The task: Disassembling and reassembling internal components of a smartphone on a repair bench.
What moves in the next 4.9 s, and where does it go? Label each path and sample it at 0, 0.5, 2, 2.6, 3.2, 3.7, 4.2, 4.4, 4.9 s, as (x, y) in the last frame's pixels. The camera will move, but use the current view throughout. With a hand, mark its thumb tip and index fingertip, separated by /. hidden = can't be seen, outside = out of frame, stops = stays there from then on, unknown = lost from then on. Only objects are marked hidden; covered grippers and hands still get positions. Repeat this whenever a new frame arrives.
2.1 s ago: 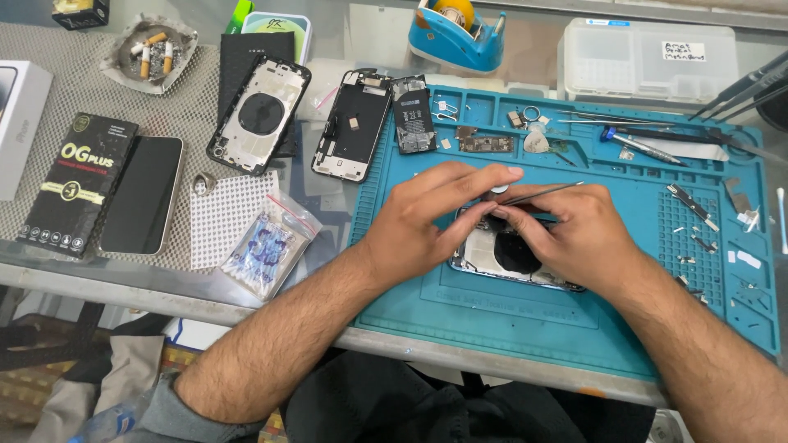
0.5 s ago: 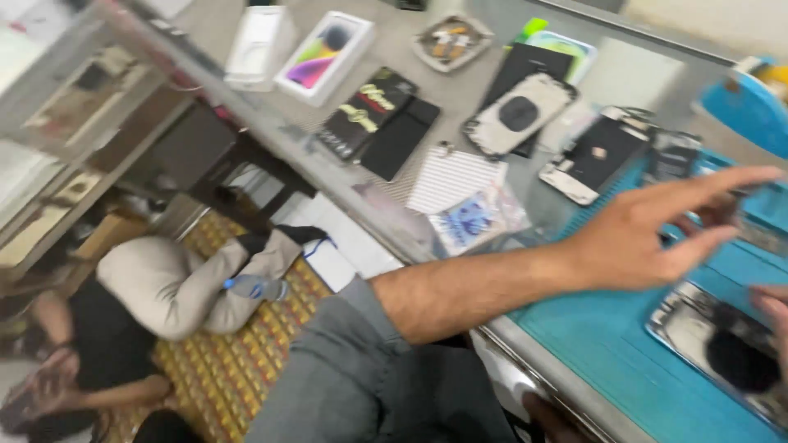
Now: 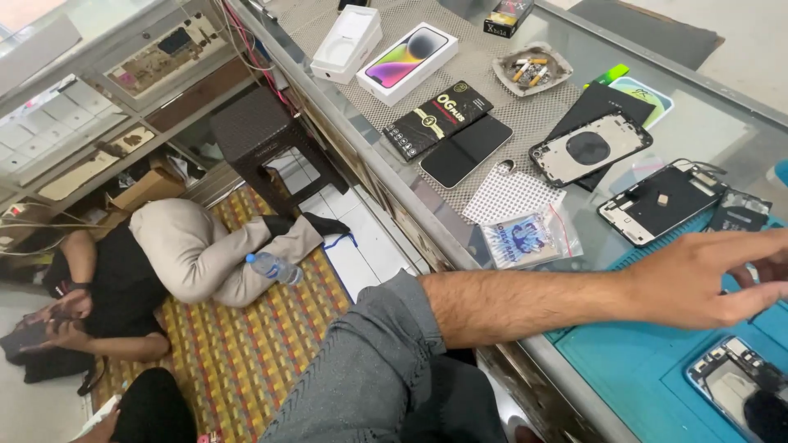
left hand: (772, 287)/outside outside outside outside outside outside outside outside outside/(721, 320)

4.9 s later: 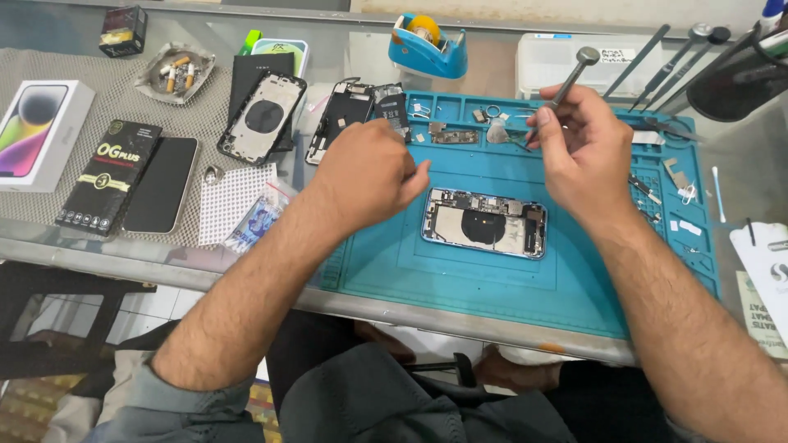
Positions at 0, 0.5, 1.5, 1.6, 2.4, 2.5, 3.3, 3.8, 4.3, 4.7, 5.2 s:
gray precision screwdriver: (560, 96) (549, 131) (527, 263) (529, 258) (524, 237) (540, 212) (531, 98) (500, 111) (490, 119) (489, 121) (480, 136)
left hand: (426, 167)/(387, 184) (460, 241)/(468, 209) (470, 262)/(452, 224) (471, 262)/(454, 226) (456, 259)/(458, 174) (455, 259)/(458, 175) (417, 196)/(438, 152) (422, 191)/(434, 159) (423, 185)/(434, 163) (446, 175)/(433, 163) (444, 170)/(438, 163)
right hand: (542, 113)/(539, 95) (557, 153)/(543, 158) (523, 265)/(513, 244) (531, 260)/(509, 235) (522, 239)/(512, 207) (548, 218)/(531, 192) (511, 119)/(518, 83) (486, 132)/(516, 68) (479, 139)/(500, 81) (475, 142)/(512, 78) (465, 160)/(496, 99)

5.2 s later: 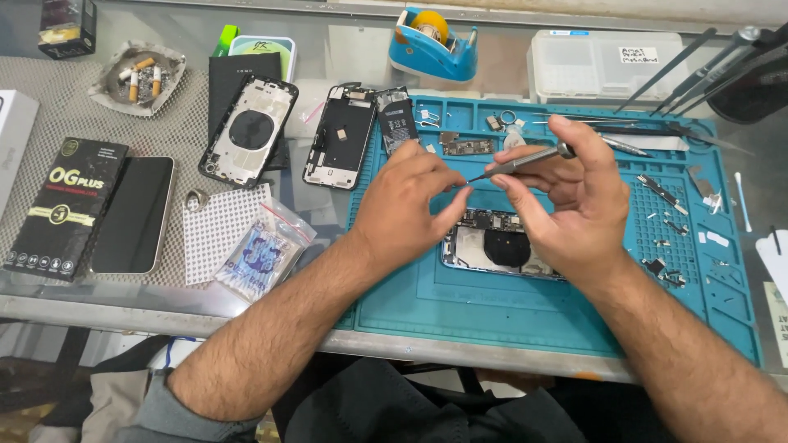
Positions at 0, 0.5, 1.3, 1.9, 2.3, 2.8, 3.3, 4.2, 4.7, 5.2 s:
gray precision screwdriver: (523, 161) (524, 163) (532, 161) (552, 165) (548, 188) (547, 186) (539, 189) (535, 194) stops
left hand: (471, 191)/(463, 184) (472, 193)/(472, 181) (477, 197)/(478, 180) (471, 224)/(475, 202) (485, 292)/(479, 199) (473, 290)/(470, 205) stops
right hand: (500, 185)/(552, 123) (500, 188)/(550, 127) (500, 186)/(558, 121) (527, 191)/(575, 121) (527, 209)/(569, 153) (523, 210)/(563, 150) (520, 212)/(550, 159) (516, 208)/(546, 165) (509, 211)/(542, 163) (525, 204)/(542, 162)

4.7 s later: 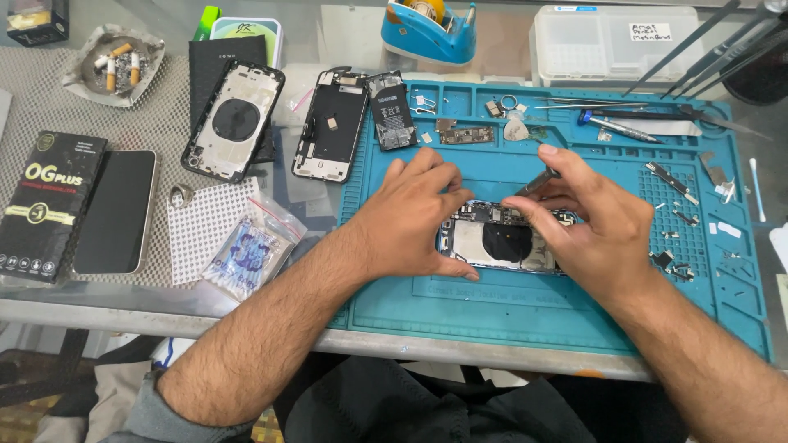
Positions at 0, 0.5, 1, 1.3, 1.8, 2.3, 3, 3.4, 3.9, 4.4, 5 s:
right hand: (508, 203)/(545, 152) (526, 196)/(544, 150) (529, 193)/(544, 154) (522, 191)/(545, 155) (520, 194)/(542, 160) (520, 197)/(535, 163) (523, 195)/(540, 159) (524, 198)/(543, 153) (523, 200)/(541, 156) (512, 201)/(539, 164) (516, 203)/(537, 167)

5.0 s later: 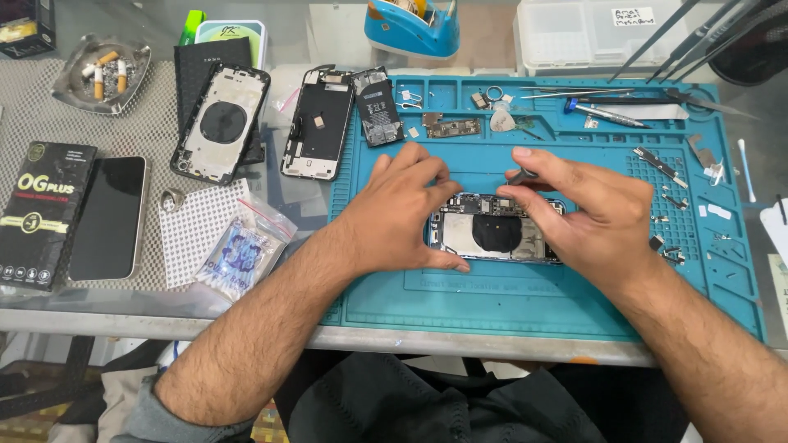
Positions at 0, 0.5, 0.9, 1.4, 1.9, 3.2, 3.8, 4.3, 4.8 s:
gray precision screwdriver: (520, 177) (566, 144) (547, 157) (621, 120) (670, 63) (629, 109) stops
small black flex cable with metal bracket: hidden hidden hidden hidden hidden hidden (375, 195) (383, 183) (387, 182)
left hand: (462, 277)/(458, 193) (466, 277)/(460, 188) (466, 278)/(461, 185) (467, 233)/(453, 168) (429, 152)/(401, 177) (404, 154)/(402, 150) (327, 131)/(351, 107) (337, 140)/(353, 111) (346, 145)/(361, 112)
right hand: (501, 192)/(519, 155) (546, 161)/(600, 95) (528, 172)/(580, 107) (602, 127)/(609, 103) (670, 82)/(678, 60) (504, 266)/(499, 189) (474, 218)/(469, 181) (400, 184)/(393, 164) (402, 181)/(402, 175)

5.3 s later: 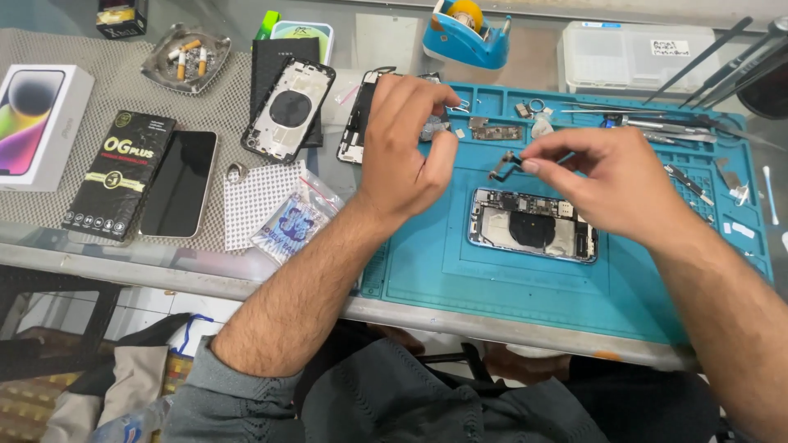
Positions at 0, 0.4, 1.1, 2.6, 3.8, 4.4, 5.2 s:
small black flex cable with metal bracket: (506, 165) (516, 190) (492, 202) (484, 207) (480, 207) stops
left hand: (436, 132)/(456, 110) (481, 183)/(486, 169) (451, 216)/(454, 209) (452, 222)/(443, 222) (449, 221)/(439, 223) (451, 222)/(439, 223) (438, 204)/(444, 198)
right hand: (526, 165)/(521, 159) (532, 190)/(527, 184) (507, 204)/(501, 204) (496, 218)/(493, 203) (493, 213)/(486, 194) (494, 222)/(483, 204) (523, 273)/(517, 188)

